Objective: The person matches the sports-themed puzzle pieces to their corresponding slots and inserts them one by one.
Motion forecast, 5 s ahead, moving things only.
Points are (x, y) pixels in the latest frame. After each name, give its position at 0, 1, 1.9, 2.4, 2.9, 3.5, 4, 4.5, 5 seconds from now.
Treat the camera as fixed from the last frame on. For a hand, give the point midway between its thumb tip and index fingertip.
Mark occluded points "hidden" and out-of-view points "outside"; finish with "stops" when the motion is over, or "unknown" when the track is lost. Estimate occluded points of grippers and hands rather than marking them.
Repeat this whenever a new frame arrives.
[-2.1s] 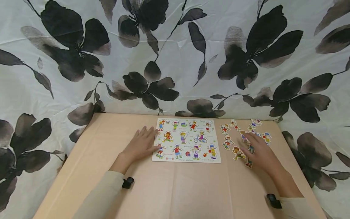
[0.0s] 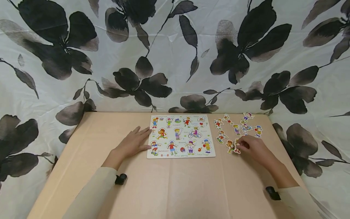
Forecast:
basketball player puzzle piece: (237, 147) (189, 130) (158, 124) (154, 123) stops
right hand: (238, 147) (186, 129) (156, 123) (152, 123) (155, 120) (178, 116) (208, 121) (233, 126) (252, 135)

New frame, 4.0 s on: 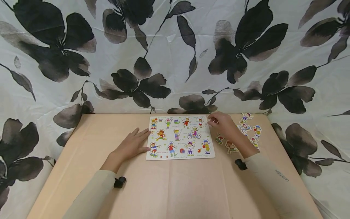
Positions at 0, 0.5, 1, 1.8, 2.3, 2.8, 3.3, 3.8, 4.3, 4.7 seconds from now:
green-shirted child puzzle piece: (255, 142) (255, 142) (255, 142) (255, 143) (250, 138) (231, 131) (205, 127) (184, 123) (169, 124) (167, 124)
right hand: (208, 121) (232, 126) (251, 135) (255, 145) (250, 140) (232, 133) (205, 127) (183, 122) (168, 123) (165, 126)

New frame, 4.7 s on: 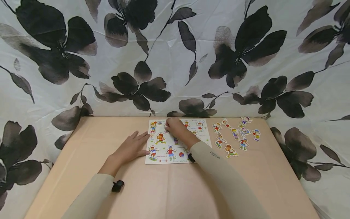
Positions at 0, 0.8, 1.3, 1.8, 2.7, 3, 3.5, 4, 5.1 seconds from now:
red-shirted soccer player puzzle piece: (217, 128) (217, 128) (217, 128) (217, 128) (217, 128) (216, 128) (216, 128) (209, 126) (187, 127)
right hand: (165, 129) (165, 128) (170, 125) (187, 124) (217, 127) (217, 127) (217, 125) (210, 124) (186, 125)

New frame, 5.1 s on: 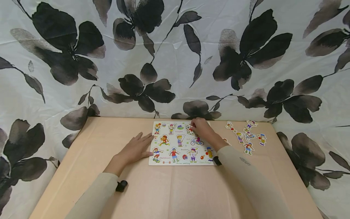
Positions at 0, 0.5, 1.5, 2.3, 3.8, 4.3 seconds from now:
white-and-red athlete puzzle piece: (230, 127) (230, 127) (230, 127) hidden (228, 127) (220, 130)
right hand: (190, 127) (189, 128) (190, 126) (223, 125) (228, 127) (220, 130)

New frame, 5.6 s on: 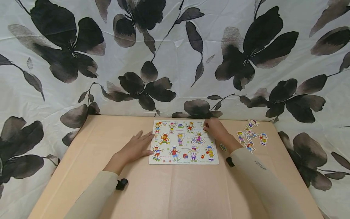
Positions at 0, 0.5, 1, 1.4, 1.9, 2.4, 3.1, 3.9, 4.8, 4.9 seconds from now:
orange-clad runner puzzle piece: (235, 155) (235, 155) (235, 155) (235, 155) (235, 155) (235, 155) (235, 155) (231, 151) (195, 142) (192, 142)
right hand: (203, 128) (203, 129) (209, 127) (219, 125) (234, 127) (254, 131) (239, 151) (233, 152) (195, 143) (191, 142)

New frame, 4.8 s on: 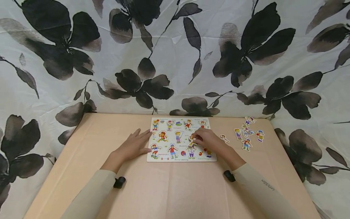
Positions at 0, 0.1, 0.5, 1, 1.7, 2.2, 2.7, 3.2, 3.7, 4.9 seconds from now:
orange-clad runner puzzle piece: (193, 141) (190, 140) (171, 135) (163, 136) stops
purple-shirted blond child puzzle piece: (238, 134) (238, 134) (238, 134) (238, 134) (238, 134) (238, 134) (238, 134) (238, 134) (237, 133) (185, 134)
right hand: (193, 141) (189, 140) (170, 136) (161, 137) (166, 135) (191, 137) (220, 136) (238, 134) (238, 134) (183, 135)

